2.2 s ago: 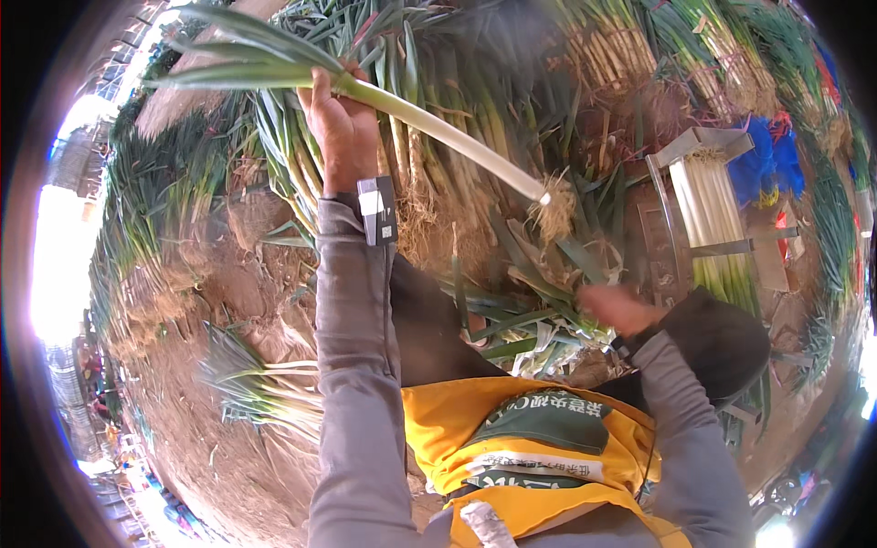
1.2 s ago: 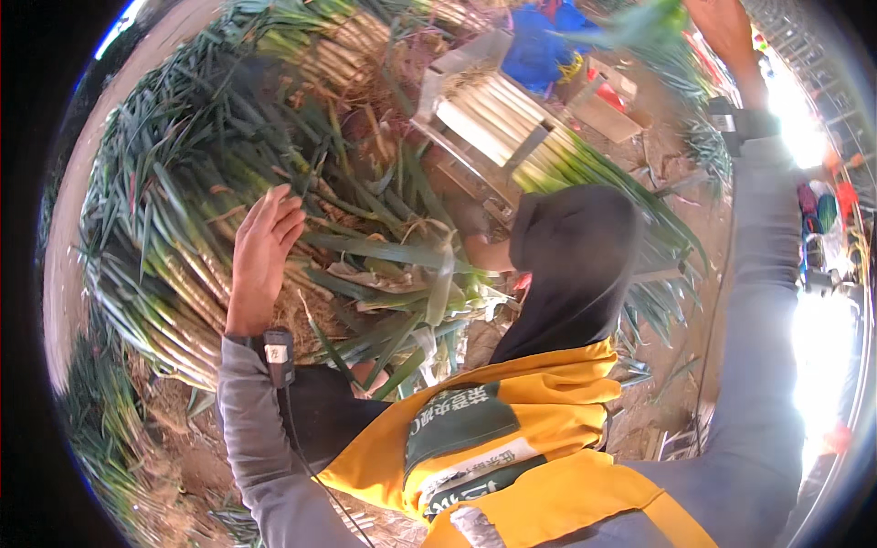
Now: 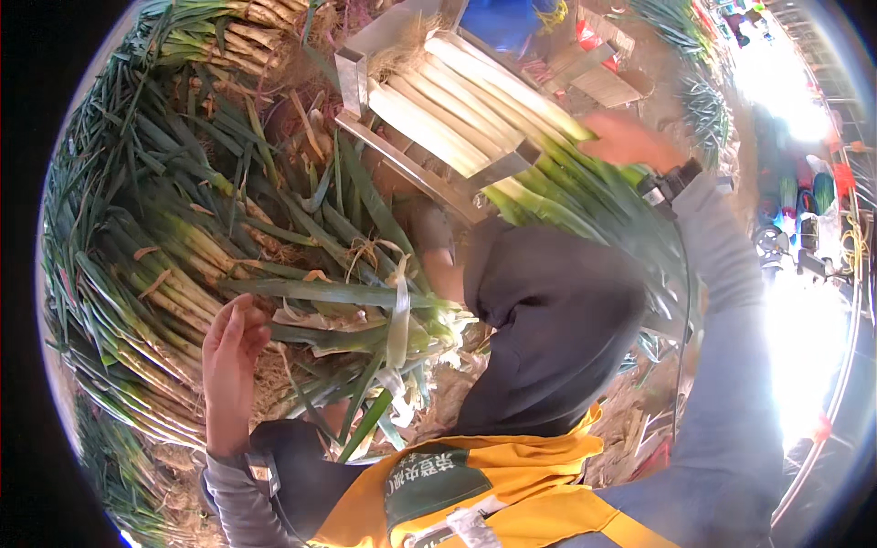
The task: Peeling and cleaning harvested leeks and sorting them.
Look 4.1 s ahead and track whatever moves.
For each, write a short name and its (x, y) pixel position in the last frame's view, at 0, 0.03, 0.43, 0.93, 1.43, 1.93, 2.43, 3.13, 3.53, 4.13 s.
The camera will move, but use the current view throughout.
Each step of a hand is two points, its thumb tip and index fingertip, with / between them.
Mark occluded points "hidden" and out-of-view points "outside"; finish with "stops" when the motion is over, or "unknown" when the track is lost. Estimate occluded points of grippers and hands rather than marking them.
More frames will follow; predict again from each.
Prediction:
leek with white stalk and green leaves: (565, 121) (567, 116) (548, 107) (528, 99) hidden hidden hidden hidden hidden hidden
leek with white stalk and green leaves: hidden hidden hidden hidden hidden (136, 362) (141, 373) hidden hidden (147, 395)
left hand: (233, 311)/(246, 296) (232, 315)/(245, 300) (245, 314)/(260, 300) (244, 326)/(258, 310) (148, 370)/(157, 346) (136, 429)/(141, 400) (136, 449)/(136, 423) (185, 311)/(204, 302) (169, 284)/(184, 275) (90, 376)/(94, 335)
right hand: (579, 148)/(588, 136) (587, 142)/(592, 129) (565, 125)/(568, 117) (563, 133)/(558, 119) (316, 143)/(310, 123) (265, 289)/(269, 261) (268, 275)/(270, 254) (268, 355)/(281, 343) (382, 424)/(378, 399) (141, 355)/(137, 319)

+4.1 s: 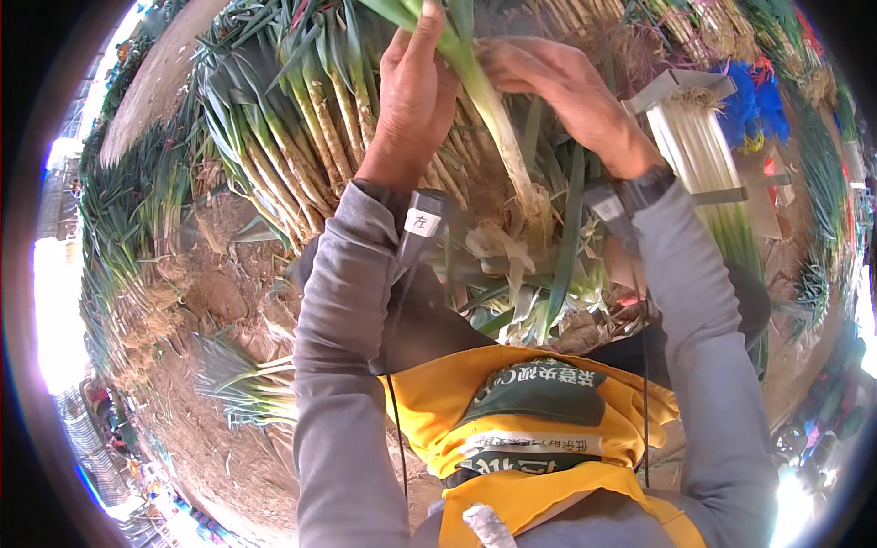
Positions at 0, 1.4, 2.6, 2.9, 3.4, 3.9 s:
leek with white stalk and green leaves: (476, 79) (410, 84) (326, 91) (371, 96) (403, 123) (348, 101)
long green leek leaf: hidden hidden hidden hidden (304, 56) (464, 104)
left hand: (428, 10)/(459, 10) (351, 31)/(393, 17) (254, 47)/(247, 43) (310, 39)/(328, 33) (356, 25)/(386, 14) (294, 46)/(300, 40)
right hand: (504, 61)/(490, 51) (425, 87)/(432, 79) (525, 182)/(523, 168) (406, 74)/(404, 59) (359, 111)/(358, 96) (551, 186)/(551, 188)

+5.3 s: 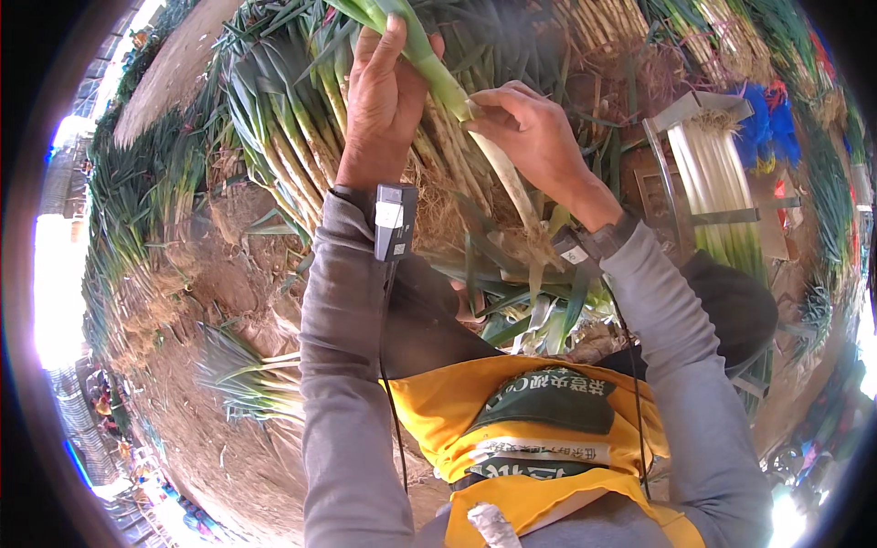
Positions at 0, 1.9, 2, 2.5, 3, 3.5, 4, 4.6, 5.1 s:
leek with white stalk and green leaves: (448, 92) (427, 88) (413, 81) (364, 75) (370, 88) (381, 98) (354, 104) (348, 106) (343, 103)
left hand: (393, 23)/(396, 10) (373, 21)/(358, 14) (359, 21)/(332, 15) (281, 34)/(277, 28) (270, 47)/(303, 27) (272, 43)/(307, 20) (262, 52)/(281, 26) (256, 53)/(279, 25) (241, 61)/(259, 41)
right hand: (471, 128)/(477, 107) (470, 148)/(460, 133) (490, 183)/(484, 175) (584, 292)/(580, 291) (474, 132)/(471, 123) (469, 134)/(469, 126) (614, 175)/(608, 171) (572, 242)/(572, 235) (495, 195)/(501, 179)

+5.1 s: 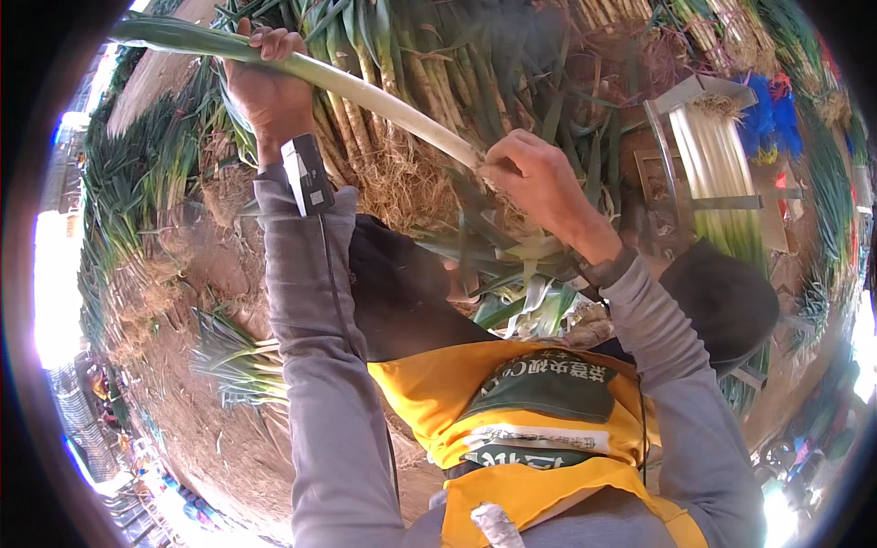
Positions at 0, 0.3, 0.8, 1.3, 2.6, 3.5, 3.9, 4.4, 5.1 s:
leek with white stalk and green leaves: (329, 78) (326, 82) (330, 86) (327, 83) (338, 72) (346, 53) (349, 74) (375, 62) (321, 109)
left hand: (227, 42)/(245, 21) (227, 43)/(245, 30) (227, 52)/(245, 48) (216, 67)/(245, 57) (257, 52)/(235, 60) (288, 27)/(289, 25) (248, 44)/(273, 26) (253, 27)/outside (271, 92)/(275, 87)
right hand: (487, 172)/(494, 155) (477, 177)/(484, 164) (510, 183)/(512, 177) (582, 157)/(590, 139) (511, 152)/(519, 128) (518, 155)/(520, 142) (520, 168)/(514, 170) (446, 132)/(448, 86) (558, 262)/(551, 255)

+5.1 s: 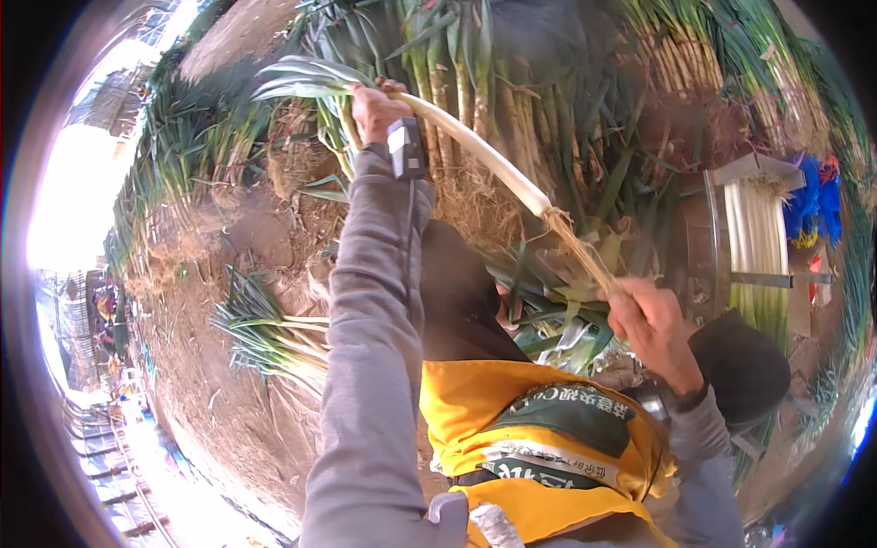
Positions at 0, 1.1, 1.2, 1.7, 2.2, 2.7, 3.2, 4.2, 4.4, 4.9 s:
leek with white stalk and green leaves: (430, 112) hidden hidden (780, 292) (783, 273) hidden hidden hidden hidden hidden
thick leek with long roots: hidden hidden hidden hidden hidden (600, 147) (587, 145) (735, 173) (745, 164) (628, 110)
left hand: (378, 82)/(381, 77) (587, 84)/(603, 93) (579, 84)/(594, 92) (596, 124)/(603, 128) (589, 96)/(606, 106) (544, 74)/(566, 80) (516, 76)/(536, 85) (640, 131)/(646, 154) (666, 110)/(683, 131) (612, 40)/(632, 53)

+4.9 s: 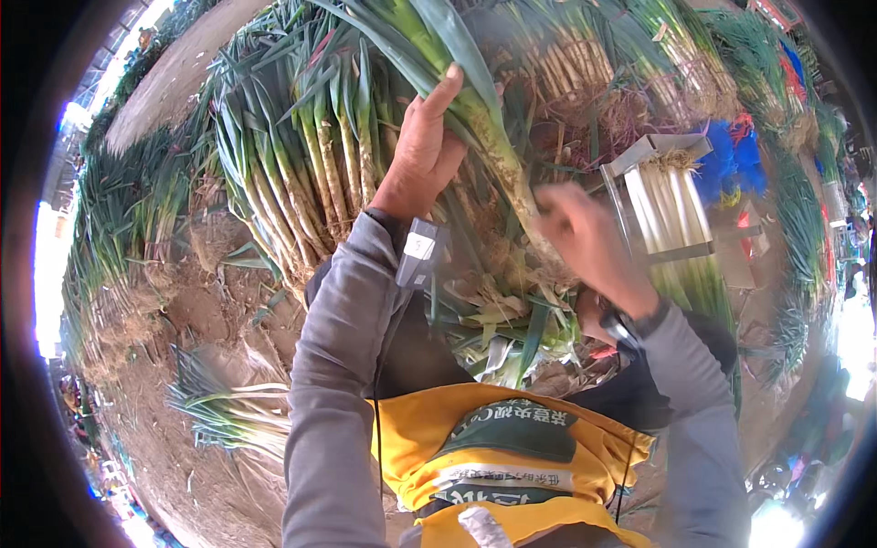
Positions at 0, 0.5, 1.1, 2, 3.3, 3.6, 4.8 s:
thick leek with long roots: (486, 130) (412, 141) (364, 144) (440, 157) (357, 152) (385, 132) (423, 145)
broad green leek leaf: (459, 41) (455, 89) hidden hidden hidden hidden hidden
left hand: (452, 68)/(481, 74) (361, 65)/(380, 58) (325, 86)/(323, 73) (386, 88)/(404, 69) (332, 79)/(319, 70) (321, 76)/(328, 58) (387, 88)/(397, 71)
right hand: (530, 230)/(544, 201) (440, 165)/(443, 148) (506, 266)/(509, 243) (409, 118)/(415, 99) (480, 235)/(484, 211) (412, 185)/(415, 154) (433, 154)/(437, 151)

